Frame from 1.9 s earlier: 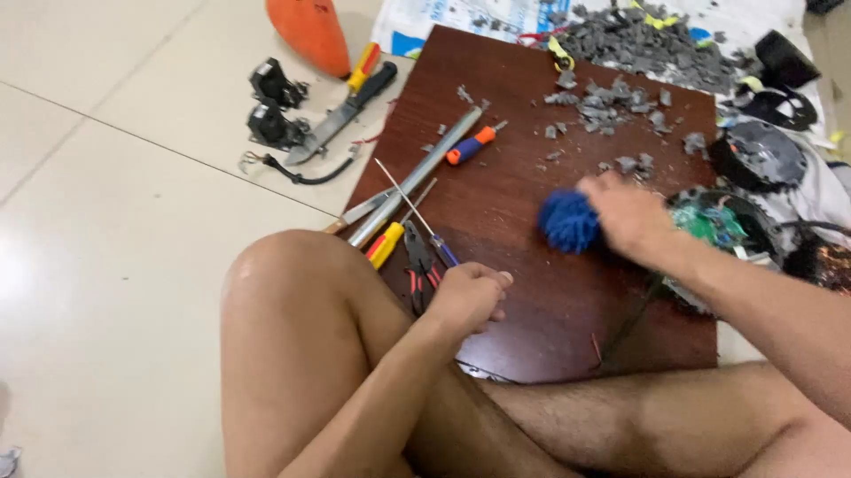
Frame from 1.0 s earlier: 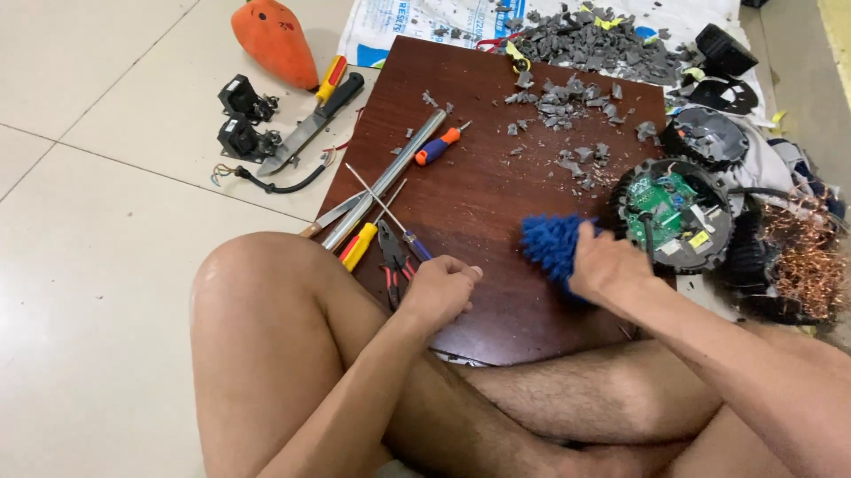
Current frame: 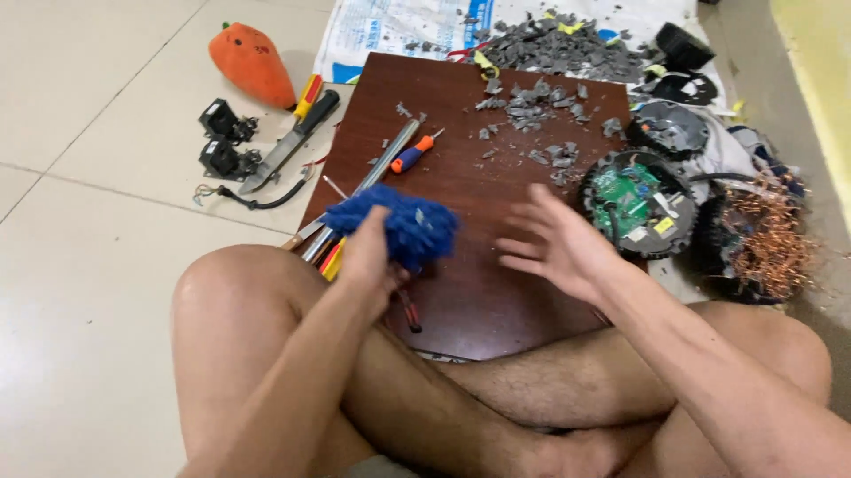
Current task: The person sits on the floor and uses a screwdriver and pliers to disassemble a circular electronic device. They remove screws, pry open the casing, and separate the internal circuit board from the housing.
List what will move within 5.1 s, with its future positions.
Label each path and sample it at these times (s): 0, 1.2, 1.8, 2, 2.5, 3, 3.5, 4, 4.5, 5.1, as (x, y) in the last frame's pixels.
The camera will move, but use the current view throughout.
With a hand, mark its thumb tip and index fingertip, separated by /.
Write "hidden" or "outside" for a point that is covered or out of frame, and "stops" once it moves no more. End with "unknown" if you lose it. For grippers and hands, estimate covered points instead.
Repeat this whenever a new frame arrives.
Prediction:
blue microfiber duster: (396, 228) (333, 154) stops
round black finned housing: (640, 204) (614, 196) (553, 246) (554, 246) (555, 244) (551, 244) (551, 246) (551, 249) stops
green circuit board: (634, 199) (610, 191) (547, 239) (549, 238) (550, 237) (544, 236) (545, 244) (547, 246) (552, 242) (555, 244)
long screwdriver with dark blue handle: (386, 229) (386, 229) (386, 229) (386, 229) (386, 229) (386, 229) (380, 228) (386, 230) (416, 238) (430, 233)
left hand: (393, 202)/(385, 223) (447, 272)/(439, 264) (448, 297)/(434, 282) (444, 300)/(431, 282) (439, 303)/(417, 294) (438, 290)/(414, 284) (426, 249)/(412, 235) (420, 265)/(404, 252) (415, 250)/(397, 239) (426, 241)/(419, 237)
right hand: (537, 181)/(514, 207) (625, 224)/(650, 229) (623, 238)/(653, 228) (584, 247)/(611, 233) (573, 270)/(615, 249) (565, 265)/(609, 248) (569, 268)/(596, 250) (574, 251)/(595, 249) (602, 222)/(624, 232) (605, 239)/(622, 230)

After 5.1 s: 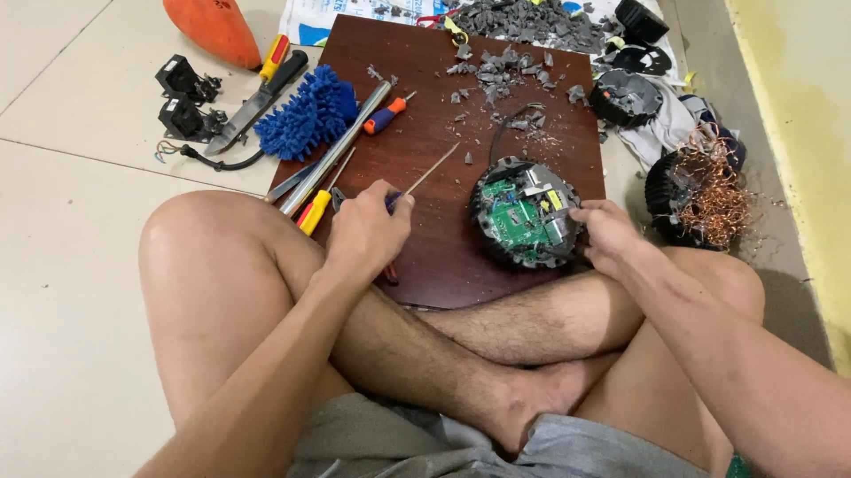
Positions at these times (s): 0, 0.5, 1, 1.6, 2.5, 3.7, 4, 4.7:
round black finned housing: (527, 215) (518, 220) (521, 225) (520, 219) (530, 218) (511, 228) (520, 232) (521, 218)
green circuit board: (524, 214) (514, 221) (517, 227) (514, 218) (526, 218) (507, 230) (516, 229) (517, 218)
long screwdriver with dark blue handle: (410, 191) (471, 247) (487, 245) (500, 255) (518, 269) (486, 258) (497, 257) (521, 256)
left hand: (406, 203)/(398, 201) (463, 257)/(473, 248) (474, 246)/(486, 245) (531, 264)/(533, 273) (504, 283)/(512, 270) (474, 268)/(488, 258) (513, 273)/(515, 263) (510, 287)/(516, 261)
right hand: (569, 207)/(584, 200) (543, 187)/(568, 195) (536, 189)/(552, 192) (547, 192)/(555, 203) (558, 191)/(573, 201) (552, 187)/(565, 193) (554, 195)/(562, 199) (569, 186)/(581, 191)

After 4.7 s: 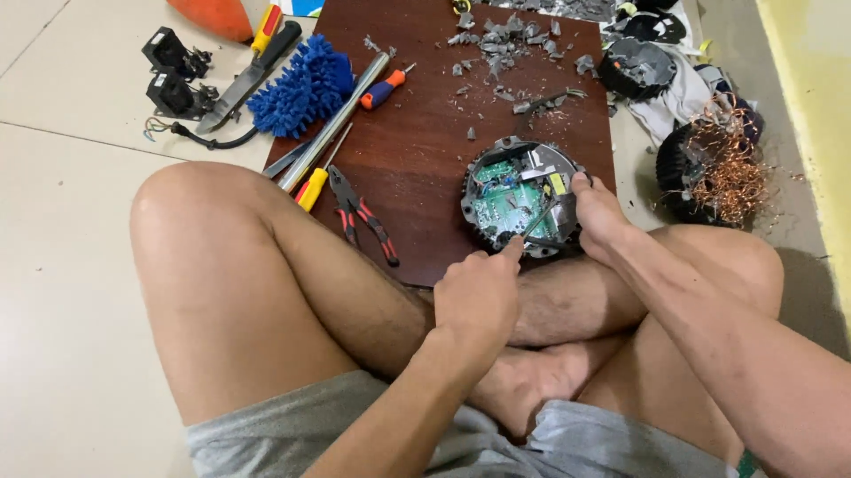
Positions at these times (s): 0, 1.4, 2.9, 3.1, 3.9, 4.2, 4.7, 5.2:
round black finned housing: (523, 199) (477, 198) (521, 203) (524, 192) (532, 180) stops
green circuit board: (519, 199) (474, 197) (520, 201) (522, 189) (530, 179) (533, 177) stops
long screwdriver with dark blue handle: (524, 236) (472, 266) (518, 284) (522, 281) (494, 227) (499, 242) (508, 266) (498, 259)
left hand: (511, 268)/(518, 242) (459, 285)/(475, 272) (505, 327)/(511, 296) (519, 325)/(519, 296) (471, 231)/(462, 230) (504, 255)/(498, 261) (503, 309)/(500, 271) (497, 276)/(499, 262)
right hand: (573, 165)/(585, 171) (493, 149)/(515, 176) (566, 173)/(561, 191) (577, 168)/(568, 192) (600, 153)/(598, 185) (597, 151)/(595, 192) (606, 157)/(577, 180) (586, 156)/(611, 171)

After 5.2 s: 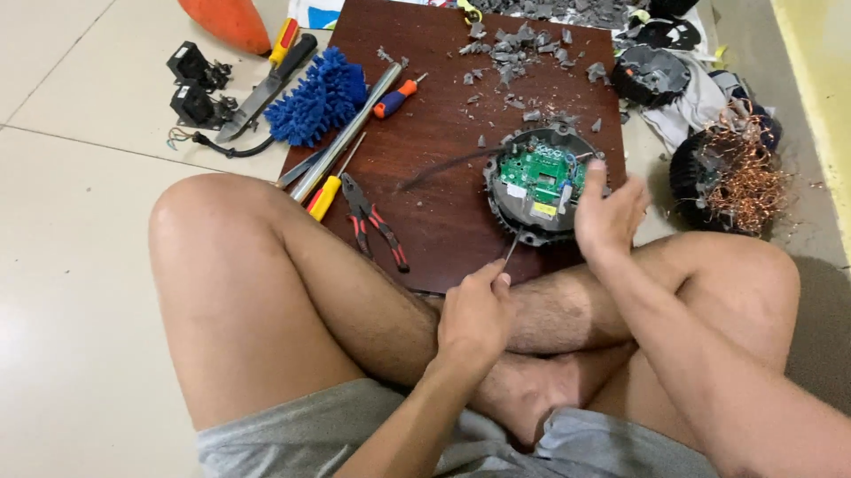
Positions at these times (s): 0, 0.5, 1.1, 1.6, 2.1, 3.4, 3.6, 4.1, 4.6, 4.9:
round black finned housing: (543, 185) (537, 186) (543, 190) (543, 190) (543, 190) (586, 137) (614, 141) (618, 131) (612, 141) (625, 140)
green circuit board: (543, 178) (535, 175) (588, 143) (670, 95) (587, 166) (455, 245) (456, 244) (459, 245) stops
long screwdriver with dark blue handle: (504, 264) (495, 259) (496, 251) (484, 253) (440, 226) (409, 224) (412, 217) stops
large flat piece of gray potting compound: hidden hidden hidden (669, 128) (601, 202) (479, 268) (482, 267) (485, 267) stops
left hand: (502, 282)/(505, 268) (491, 273)/(494, 261) (491, 267)/(494, 255) (475, 270)/(481, 256) (460, 242)/(457, 253) (436, 221)/(431, 240) (436, 222)/(431, 238) (429, 224)/(442, 235) stops
right hand: (593, 161)/(619, 176) (513, 221)/(533, 194) (596, 148)/(606, 159) (785, 78)/(724, 64) (655, 144)/(615, 161) (600, 166)/(584, 178) (616, 178)/(601, 182) (642, 165)/(625, 163) (617, 183)/(605, 186) (634, 186)/(618, 185)

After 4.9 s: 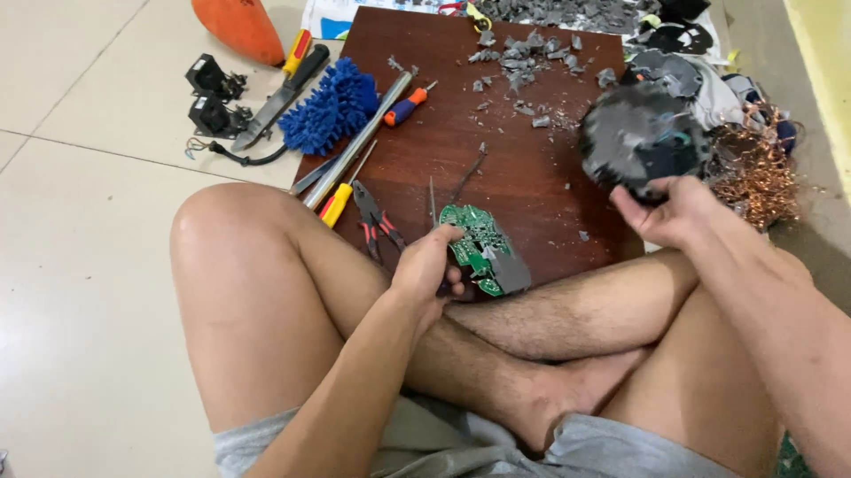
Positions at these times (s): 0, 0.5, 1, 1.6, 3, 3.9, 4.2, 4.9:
round black finned housing: (644, 142) (701, 107) (775, 123) (719, 153) (725, 166) stops
green circuit board: (483, 250) (490, 248) (487, 250) (483, 250) (494, 242) (539, 232) stops
long screwdriver with dark blue handle: (433, 220) (437, 219) (436, 221) (434, 222) (445, 253) (488, 258) (498, 261) (499, 235)
large flat piece of gray potting compound: (508, 271) (517, 269) (513, 271) (511, 271) (525, 253) (542, 200) (544, 197) (553, 199)
left hand: (451, 231)/(463, 243) (454, 230)/(465, 242) (454, 231)/(467, 240) (453, 232)/(466, 241) (466, 240)/(470, 266) (473, 290)/(481, 266) (492, 309)/(491, 266) (499, 256)/(505, 240)
right hand: (653, 189)/(636, 188) (707, 162)/(677, 160) (790, 148)/(764, 142) (750, 178)/(727, 192) (517, 236)/(530, 264) (514, 246)/(556, 189) (520, 251)/(561, 189) (519, 252)/(565, 194)

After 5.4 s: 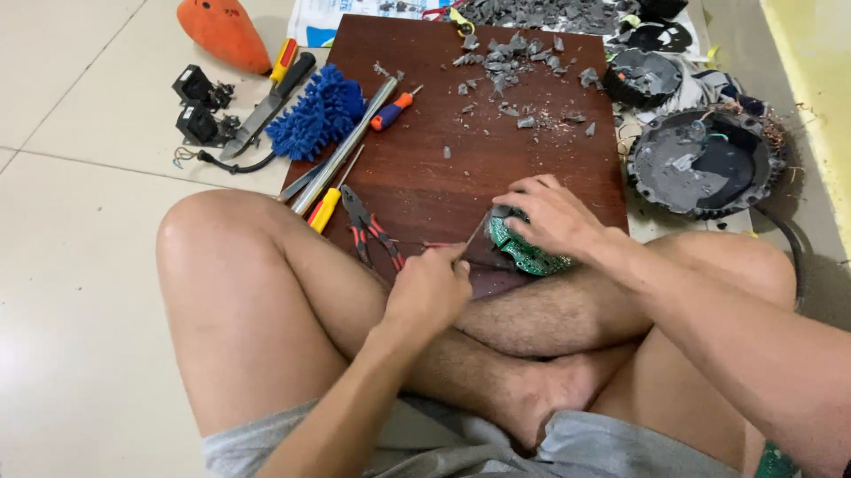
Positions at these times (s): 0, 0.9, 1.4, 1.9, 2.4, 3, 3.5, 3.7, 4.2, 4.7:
green circuit board: (531, 240) (527, 229) (524, 227) (529, 225) (536, 221) (543, 230) (543, 230) (543, 230) (528, 224) (527, 226)
long screwdriver with dark blue handle: (465, 247) (459, 252) (486, 244) (505, 232) (509, 221) (504, 232) (506, 250) (504, 249) (464, 275) (460, 284)
large flat piece of gray potting compound: (534, 199) (535, 200) (535, 196) (541, 196) (550, 191) (539, 167) (511, 112) (523, 106) (514, 137) (514, 137)
left hand: (464, 271)/(469, 258) (452, 280)/(457, 267) (476, 269)/(480, 252) (499, 269)/(502, 240) (506, 246)/(507, 226) (498, 257)/(502, 237) (497, 283)/(499, 254) (496, 275)/(500, 256) (453, 290)/(464, 279) (444, 286)/(454, 283)
right hand: (510, 220)/(501, 203) (545, 92)/(548, 97) (514, 241)/(562, 186) (514, 247)/(560, 189) (535, 212)/(564, 185) (527, 156)/(545, 160) (521, 83)/(539, 120) (556, 86)/(543, 100) (510, 267)/(547, 205) (506, 266)/(546, 208)

